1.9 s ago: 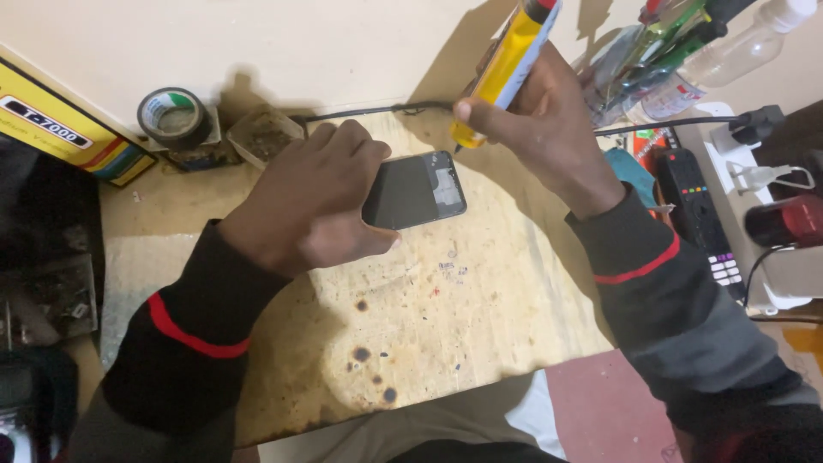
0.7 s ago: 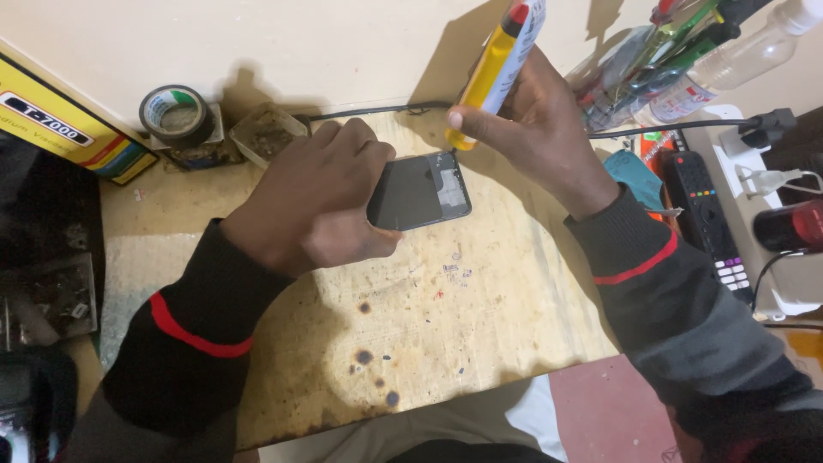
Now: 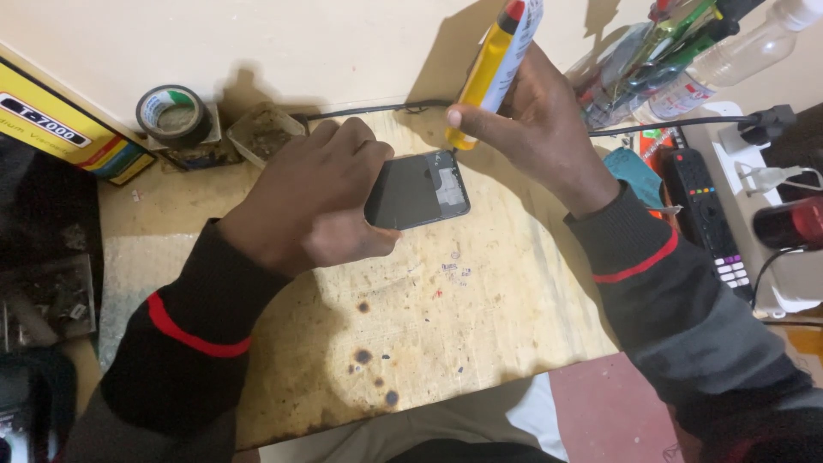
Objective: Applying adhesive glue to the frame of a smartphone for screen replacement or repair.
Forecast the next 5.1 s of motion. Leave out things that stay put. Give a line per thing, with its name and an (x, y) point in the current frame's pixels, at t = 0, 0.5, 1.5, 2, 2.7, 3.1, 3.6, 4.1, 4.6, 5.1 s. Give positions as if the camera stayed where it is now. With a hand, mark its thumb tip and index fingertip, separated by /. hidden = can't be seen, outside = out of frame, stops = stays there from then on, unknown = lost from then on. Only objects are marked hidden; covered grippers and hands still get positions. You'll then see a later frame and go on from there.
yellow T-7000 glue tube: (495, 68) (493, 68) (492, 73) (490, 77) (488, 82) (486, 84) (485, 86) (485, 89) (483, 93) (479, 98)
right hand: (450, 108)/(472, 77) (449, 110)/(471, 76) (448, 112)/(473, 85) (449, 115)/(473, 93) (449, 123)/(473, 95) (448, 126)/(470, 91) (446, 128)/(470, 96) (447, 131)/(464, 88) (445, 137)/(476, 116) (443, 143)/(474, 117)

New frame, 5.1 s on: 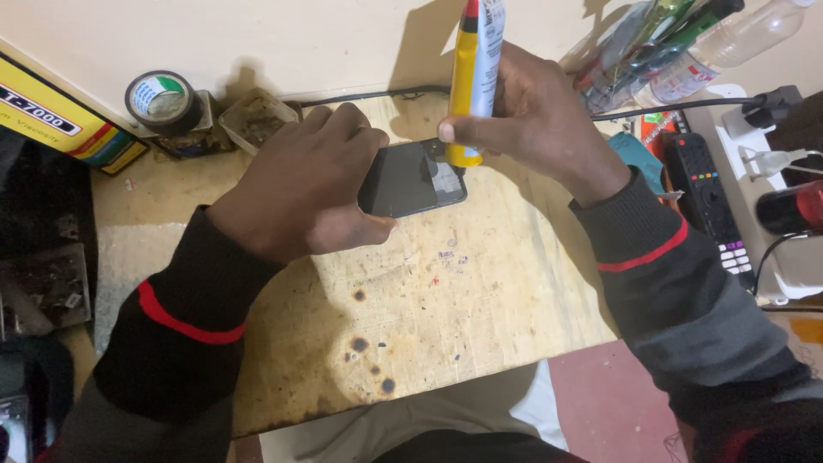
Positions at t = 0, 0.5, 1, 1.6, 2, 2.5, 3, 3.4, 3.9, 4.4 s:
yellow T-7000 glue tube: (475, 81) (473, 88) (472, 91) (468, 97) (467, 98) (466, 101) (463, 107) (468, 103) (519, 51) (549, 22)
right hand: (439, 128)/(470, 101) (438, 138)/(468, 114) (438, 141)/(472, 118) (439, 142)/(475, 118) (440, 148)/(484, 121) (439, 152)/(479, 123) (435, 156)/(470, 127) (442, 150)/(478, 123) (478, 74)/(502, 50) (497, 46)/(522, 33)

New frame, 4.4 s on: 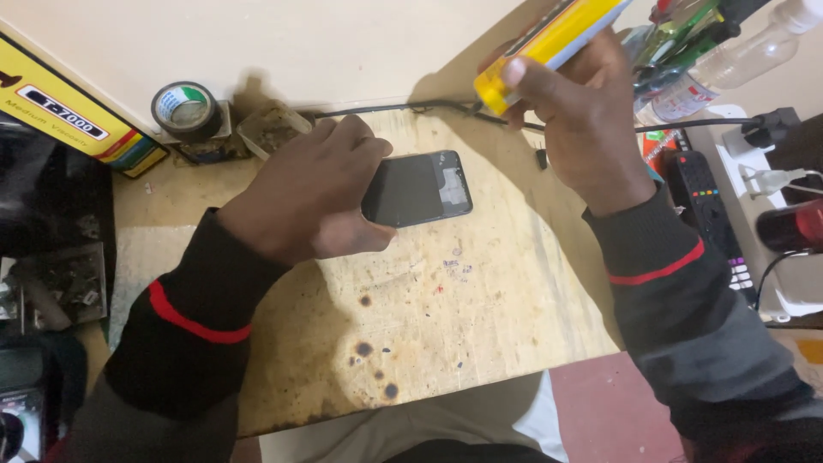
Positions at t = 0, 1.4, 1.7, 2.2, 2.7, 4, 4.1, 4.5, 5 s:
yellow T-7000 glue tube: (553, 46) (495, 82) (494, 83) (496, 81) (498, 80) (499, 79) stops
right hand: (503, 68)/(527, 55) (442, 123)/(469, 106) (440, 126)/(464, 107) (442, 122)/(470, 106) (447, 124)/(470, 96) (449, 123)/(477, 95) stops

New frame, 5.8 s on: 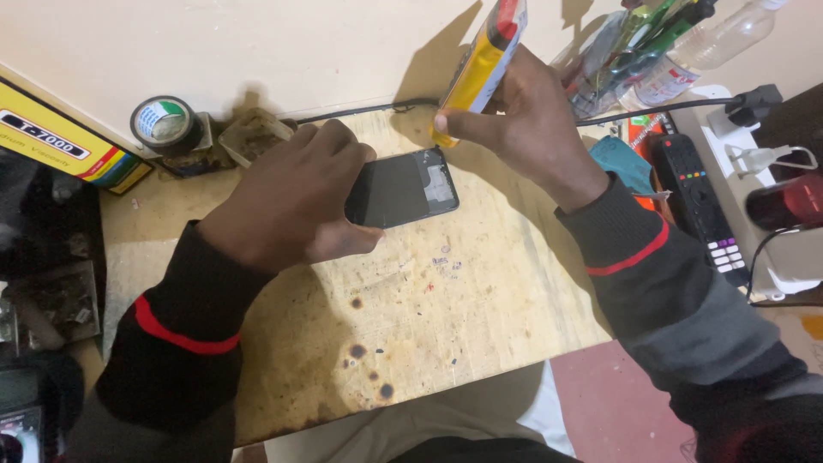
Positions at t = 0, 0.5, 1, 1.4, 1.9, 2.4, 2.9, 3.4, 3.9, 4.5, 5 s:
yellow T-7000 glue tube: (481, 69) (482, 68) (480, 70) (484, 66) (509, 56) (492, 66) (486, 71) (500, 65) (478, 95) (476, 104) (474, 108)
left hand: (381, 243)/(364, 170) (379, 244)/(364, 171) (378, 245)/(365, 169) (378, 245)/(365, 168) (366, 246)/(359, 170) (359, 249)/(351, 174) (350, 248)/(337, 187) (347, 246)/(331, 192) (348, 247)/(328, 194) (353, 242)/(337, 184) (353, 241)/(330, 194)
right hand: (434, 114)/(463, 94) (435, 115)/(466, 93) (433, 117)/(462, 91) (435, 113)/(464, 92) (463, 78)/(484, 75) (440, 104)/(473, 74) (438, 109)/(469, 80) (458, 87)/(474, 95) (443, 139)/(460, 123) (440, 146)/(461, 127) (440, 151)/(461, 135)

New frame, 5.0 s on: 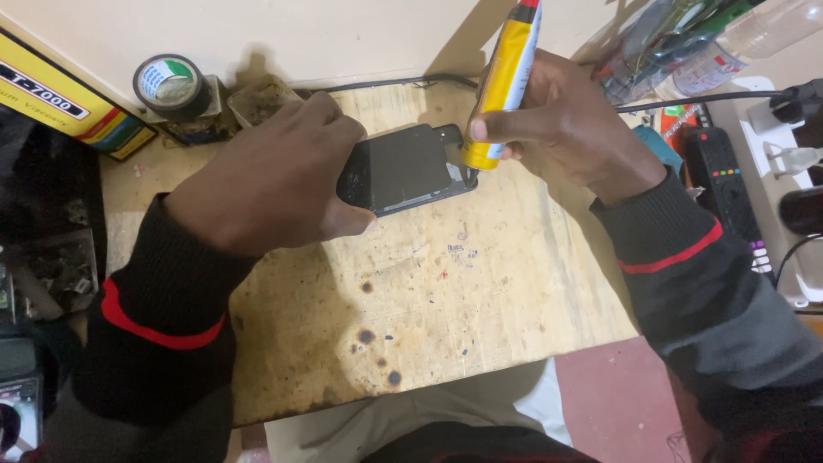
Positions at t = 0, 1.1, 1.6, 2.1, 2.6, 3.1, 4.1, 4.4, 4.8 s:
yellow T-7000 glue tube: (505, 85) (500, 88) (499, 90) (499, 93) (505, 89) (504, 90) (531, 93) (541, 96) (534, 103)
right hand: (464, 131)/(489, 114) (459, 134)/(481, 121) (456, 136)/(479, 117) (456, 137)/(480, 120) (461, 134)/(484, 116) (460, 134)/(487, 115) (498, 145)/(492, 100) (518, 156)/(495, 108) (516, 169)/(492, 118)

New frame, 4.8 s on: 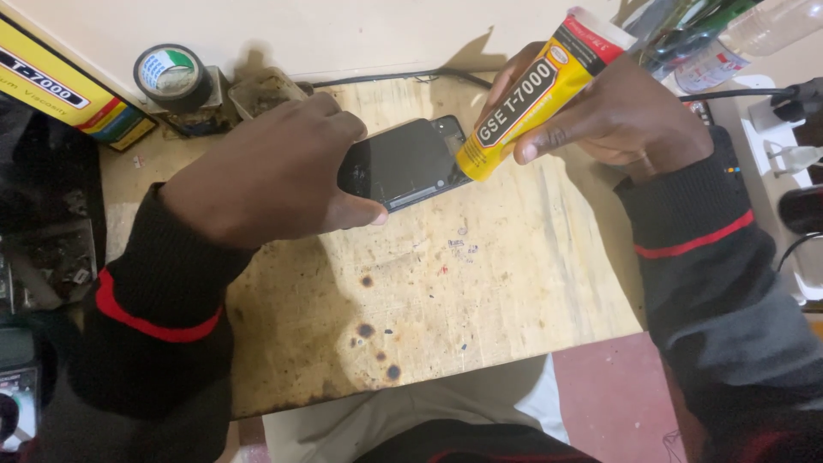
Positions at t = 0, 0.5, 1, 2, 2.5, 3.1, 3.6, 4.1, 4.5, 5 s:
yellow T-7000 glue tube: (538, 98) (533, 101) (536, 103) (551, 70) (548, 67) (541, 70) (542, 70) (539, 70) stops
left hand: (379, 219)/(344, 168) (379, 221)/(346, 169) (380, 219)/(347, 170) (381, 220)/(346, 173) (399, 231)/(358, 187) (416, 223)/(356, 194) (416, 218)/(355, 189) (430, 214)/(363, 213) (429, 217)/(360, 207) (431, 218)/(361, 204)
right hand: (519, 163)/(495, 113) (516, 164)/(494, 110) (518, 165)/(496, 113) (531, 81)/(524, 48) (537, 38)/(543, 52) (522, 46)/(536, 63) (521, 46)/(546, 61) (516, 46)/(543, 64) (514, 48)/(538, 59) (510, 50)/(530, 76)

